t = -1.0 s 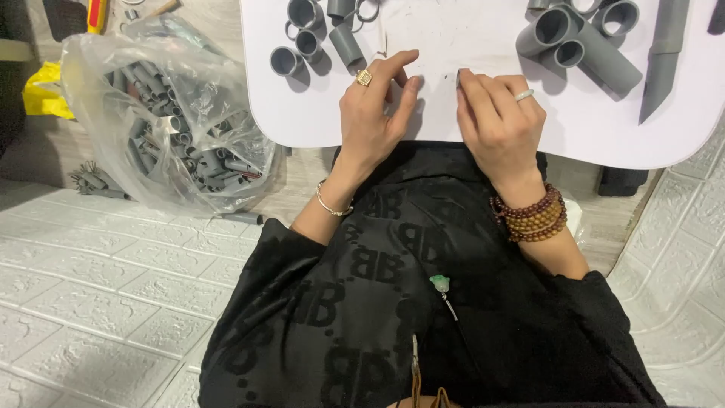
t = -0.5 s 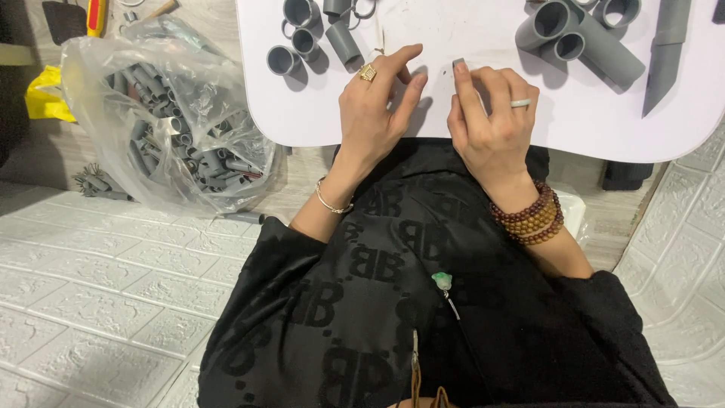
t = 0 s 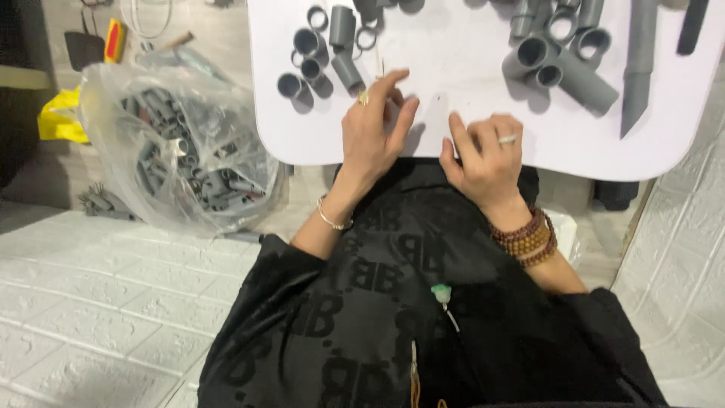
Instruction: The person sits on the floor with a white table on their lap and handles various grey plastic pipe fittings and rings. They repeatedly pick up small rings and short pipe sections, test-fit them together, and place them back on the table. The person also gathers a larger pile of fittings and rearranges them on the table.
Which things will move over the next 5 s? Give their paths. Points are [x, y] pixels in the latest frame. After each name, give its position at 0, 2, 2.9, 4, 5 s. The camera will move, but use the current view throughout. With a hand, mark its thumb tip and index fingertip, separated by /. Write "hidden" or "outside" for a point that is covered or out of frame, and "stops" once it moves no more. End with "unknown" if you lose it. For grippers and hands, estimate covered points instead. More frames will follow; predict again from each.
grey plastic pipe ring: hidden hidden [570, 180] [426, 87] [447, 87]
left hand: [417, 99]/[406, 68] [438, 94]/[439, 72] [419, 102]/[421, 86] [429, 127]/[421, 114] [416, 105]/[414, 93]

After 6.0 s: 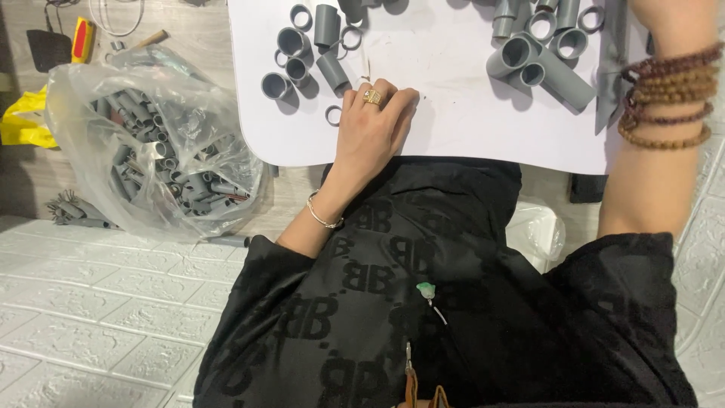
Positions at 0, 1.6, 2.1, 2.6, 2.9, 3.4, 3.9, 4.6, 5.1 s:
grey plastic pipe ring: hidden [450, 106] [451, 104] [451, 101] [457, 96] [424, 62] [424, 62] [424, 62] [468, 38]
right hand: outside [445, 115]/[451, 86] [449, 115]/[452, 102] [447, 115]/[450, 97] [447, 125]/[456, 93] [436, 141]/[455, 101] [445, 119]/[446, 100] [453, 110]/[475, 75] [453, 89]/[474, 45]

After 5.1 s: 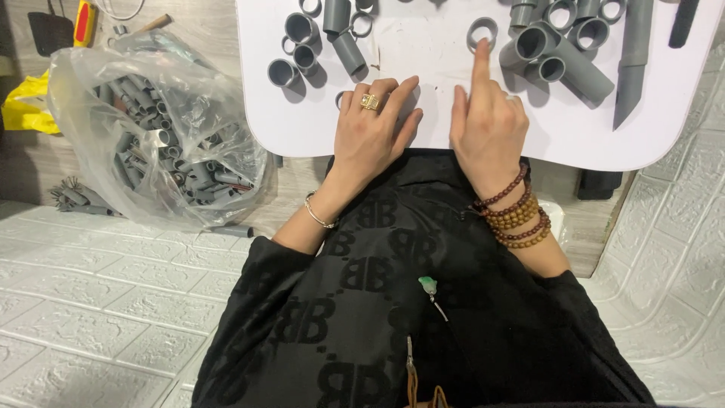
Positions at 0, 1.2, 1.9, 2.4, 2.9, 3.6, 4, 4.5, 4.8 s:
grey plastic pipe ring: [483, 33] [455, 111] [466, 115] [465, 117] [467, 103] [466, 104] [439, 136] [408, 171] [408, 171]
left hand: [417, 108]/[412, 76] [412, 103]/[407, 84] [411, 101]/[407, 85] [412, 101]/[408, 82] [412, 102]/[408, 84] [410, 101]/[407, 84] [411, 100]/[408, 81] [411, 102]/[407, 83] [422, 111]/[422, 94]
right hand: [463, 85]/[488, 39] [464, 110]/[464, 81] [458, 122]/[467, 115] [461, 122]/[467, 112] [464, 119]/[467, 100] [466, 129]/[469, 98] [443, 136]/[467, 95] [426, 167]/[465, 141] [416, 175]/[404, 162]

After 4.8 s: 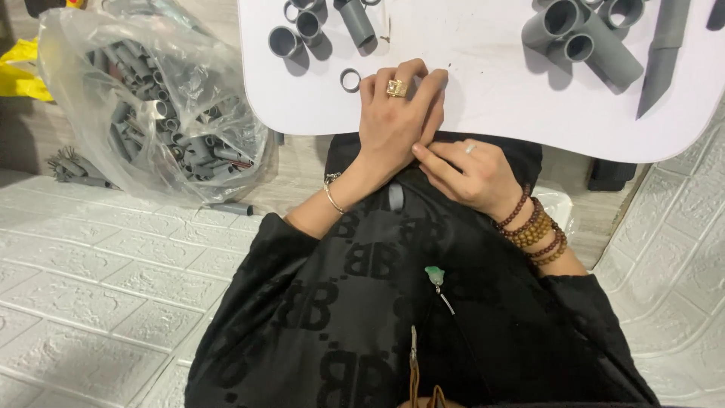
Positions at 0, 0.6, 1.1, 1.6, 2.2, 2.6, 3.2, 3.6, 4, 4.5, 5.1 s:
grey plastic pipe ring: [395, 197] [397, 196] [463, 123] [486, 83] [487, 77] [485, 75] [627, 137] outside hidden hidden hidden
left hand: [440, 90]/[441, 70] [437, 87]/[437, 69] [441, 87]/[439, 69] [452, 92]/[453, 74] [452, 93]/[453, 75] [451, 91]/[452, 74] [451, 88]/[453, 73] [465, 87]/[466, 71] [471, 89]/[475, 71] [486, 90]/[491, 72] [475, 109]/[479, 91]
right hand: [428, 159]/[417, 145] [407, 208]/[399, 185] [466, 136]/[472, 125] [473, 87]/[484, 80] [480, 82]/[484, 80] [477, 89]/[484, 75] [472, 101]/[489, 81] [495, 105]/[495, 93] outside unknown

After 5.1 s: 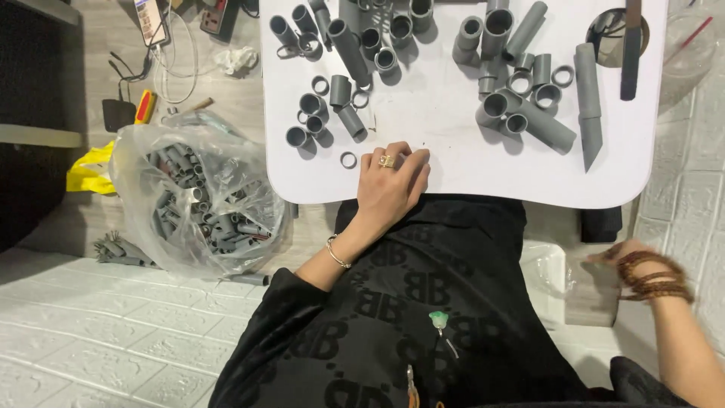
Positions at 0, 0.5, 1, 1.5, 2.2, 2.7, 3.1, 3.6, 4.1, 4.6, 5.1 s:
grey plastic pipe ring: hidden [470, 184] [417, 145] [417, 150] [417, 144] [421, 142] [418, 80] [423, 105] [429, 129] [434, 153] [423, 151]
left hand: [423, 164]/[422, 151] [416, 160]/[414, 147] [408, 152]/[404, 141] [408, 152]/[409, 135] [409, 153]/[405, 130] [408, 153]/[398, 127] [404, 155]/[369, 125] [412, 155]/[399, 124] [408, 153]/[405, 128] [407, 152]/[402, 131] [406, 154]/[403, 135]
right hand: [589, 259]/[609, 264] [462, 201]/[462, 172] [415, 150]/[423, 133] [417, 153]/[423, 138] [415, 150]/[418, 144] [423, 153]/[421, 144] [417, 162]/[422, 149] [439, 152]/[431, 140] [421, 148]/[418, 124] [433, 157]/[442, 138] [414, 155]/[431, 142]

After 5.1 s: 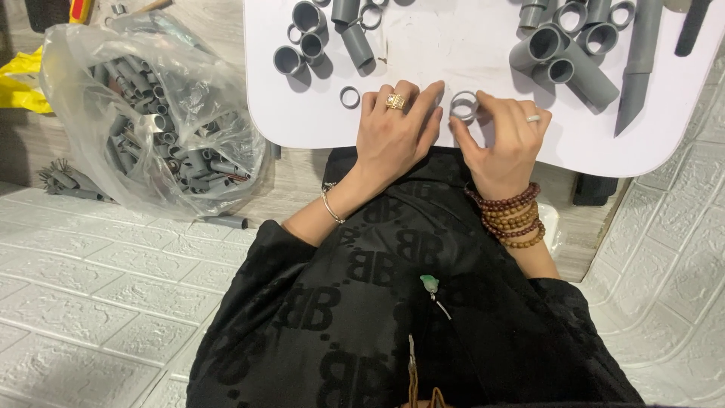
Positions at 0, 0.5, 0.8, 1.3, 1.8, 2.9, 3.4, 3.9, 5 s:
grey plastic pipe ring: [463, 105] [448, 110] [446, 108] [445, 106] [481, 14] [485, 104] [490, 92] [496, 94] [499, 101]
left hand: [441, 105]/[443, 81] [442, 104]/[443, 96] [439, 98]/[438, 94] [422, 110]/[424, 87] [418, 111]/[382, 66] [437, 109]/[437, 91] stops
right hand: [448, 109]/[474, 96] [438, 117]/[455, 102] [442, 118]/[445, 109] [446, 114]/[448, 109] [445, 131]/[458, 114] [466, 107]/[479, 101] [478, 100]/[490, 94] [490, 103]/[491, 98] [488, 109]/[498, 99]

